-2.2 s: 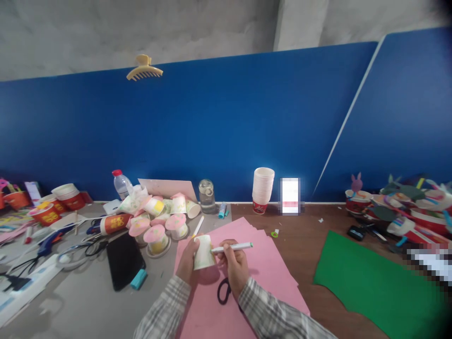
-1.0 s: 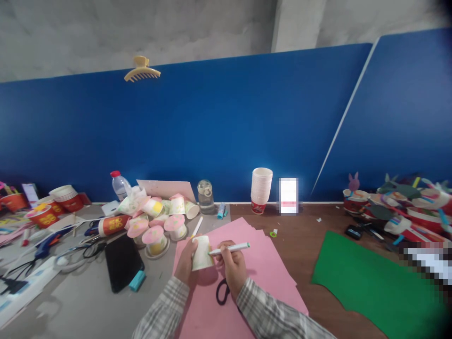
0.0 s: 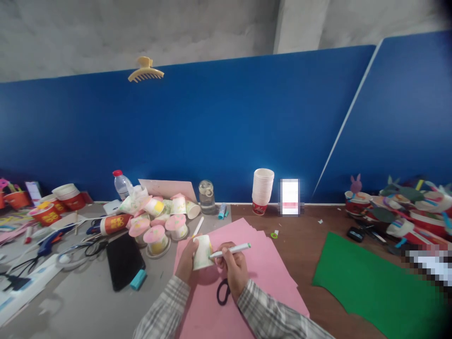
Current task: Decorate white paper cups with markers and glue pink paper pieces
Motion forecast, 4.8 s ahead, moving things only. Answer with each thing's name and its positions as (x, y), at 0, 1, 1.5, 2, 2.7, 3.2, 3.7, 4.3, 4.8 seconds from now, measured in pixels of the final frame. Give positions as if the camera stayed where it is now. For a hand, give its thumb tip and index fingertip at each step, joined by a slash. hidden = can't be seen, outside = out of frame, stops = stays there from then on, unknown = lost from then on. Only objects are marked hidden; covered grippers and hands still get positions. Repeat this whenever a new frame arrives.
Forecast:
white paper cup with yellow and green coloring: (203, 252) (203, 252) (202, 253) (202, 252) (202, 252) (202, 253) (202, 254) (205, 260) (204, 264)
white marker with green tip: (230, 250) (231, 250) (229, 253) (232, 249) (231, 250) (230, 252) (237, 243) (240, 255) (247, 258)
right hand: (224, 247)/(220, 253) (224, 247)/(220, 253) (220, 250)/(217, 256) (225, 245)/(222, 252) (224, 245)/(222, 252) (222, 248)/(221, 256) (229, 239)/(225, 233) (229, 250)/(232, 237) (240, 255)/(238, 240)

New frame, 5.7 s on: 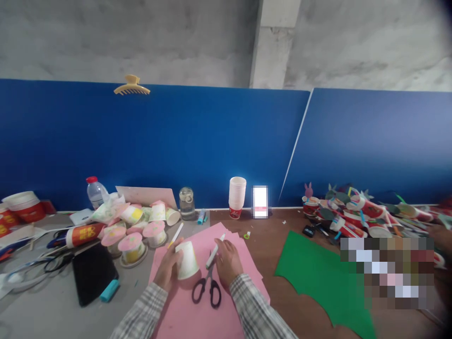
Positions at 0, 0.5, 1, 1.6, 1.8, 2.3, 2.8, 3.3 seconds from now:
white paper cup with yellow and green coloring: hidden hidden (198, 256) (198, 245) stops
white marker with green tip: (215, 250) (221, 244) (224, 242) (222, 244) (223, 240) (227, 244) (221, 250) (220, 252)
pale green marker cap: hidden hidden hidden hidden (174, 246) (192, 258) (194, 259) (198, 261)
right hand: (221, 255)/(213, 239) (222, 245)/(221, 234) (226, 243)/(227, 233) (225, 246)/(224, 235) (224, 246)/(227, 232) (223, 240)/(220, 244) (216, 247)/(217, 251) (213, 251)/(213, 254)

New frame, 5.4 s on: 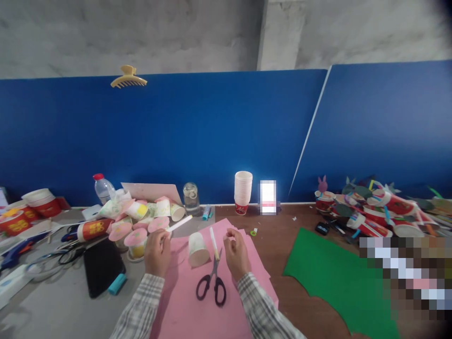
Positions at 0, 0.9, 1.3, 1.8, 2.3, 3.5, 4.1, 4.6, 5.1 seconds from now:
white marker with yellow tip: (178, 224) (218, 248) (236, 234) (217, 244) (226, 250) (256, 237) (243, 240) (216, 263) (215, 269)
yellow marker cap: hidden hidden (220, 246) hidden hidden hidden (166, 257) hidden hidden
left hand: (168, 236)/(170, 235) (209, 262)/(214, 267) (209, 265)/(208, 253) (215, 267)/(220, 264) (218, 272)/(222, 259) unknown
right hand: (225, 238)/(225, 231) (209, 251)/(208, 257) (234, 232)/(229, 238) (209, 252)/(206, 257) (217, 244)/(210, 253) (254, 225)/(250, 232) (238, 228)/(230, 229) (211, 260)/(206, 246) (212, 261)/(205, 255)

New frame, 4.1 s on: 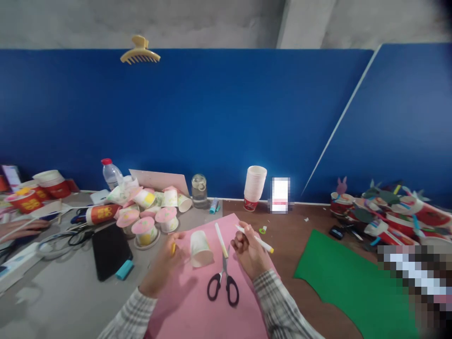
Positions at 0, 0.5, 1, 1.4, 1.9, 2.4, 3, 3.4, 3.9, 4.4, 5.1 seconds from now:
white paper cup with yellow and green coloring: (201, 249) (205, 249) (209, 252) (212, 252) (213, 252) (214, 254) (212, 252) (207, 251) (208, 252) (209, 253) (212, 254)
white marker with yellow tip: (255, 238) (225, 259) (223, 264) (222, 263) (216, 270) (215, 271) (220, 267) (233, 263) (234, 254) (234, 254) (231, 255)
left hand: (190, 250)/(184, 234) (202, 255)/(193, 224) (211, 256)/(194, 225) (211, 263)/(193, 228) (205, 251)/(195, 227) (209, 257)/(197, 228) (212, 258)/(201, 230) (209, 256)/(199, 229) stops
right hand: (250, 225)/(241, 225) (219, 255)/(215, 241) (220, 256)/(213, 250) (225, 258)/(215, 255) (222, 261)/(213, 261) (223, 261)/(214, 262) (221, 258)/(214, 256) (225, 251)/(222, 239) (223, 249)/(221, 250) stops

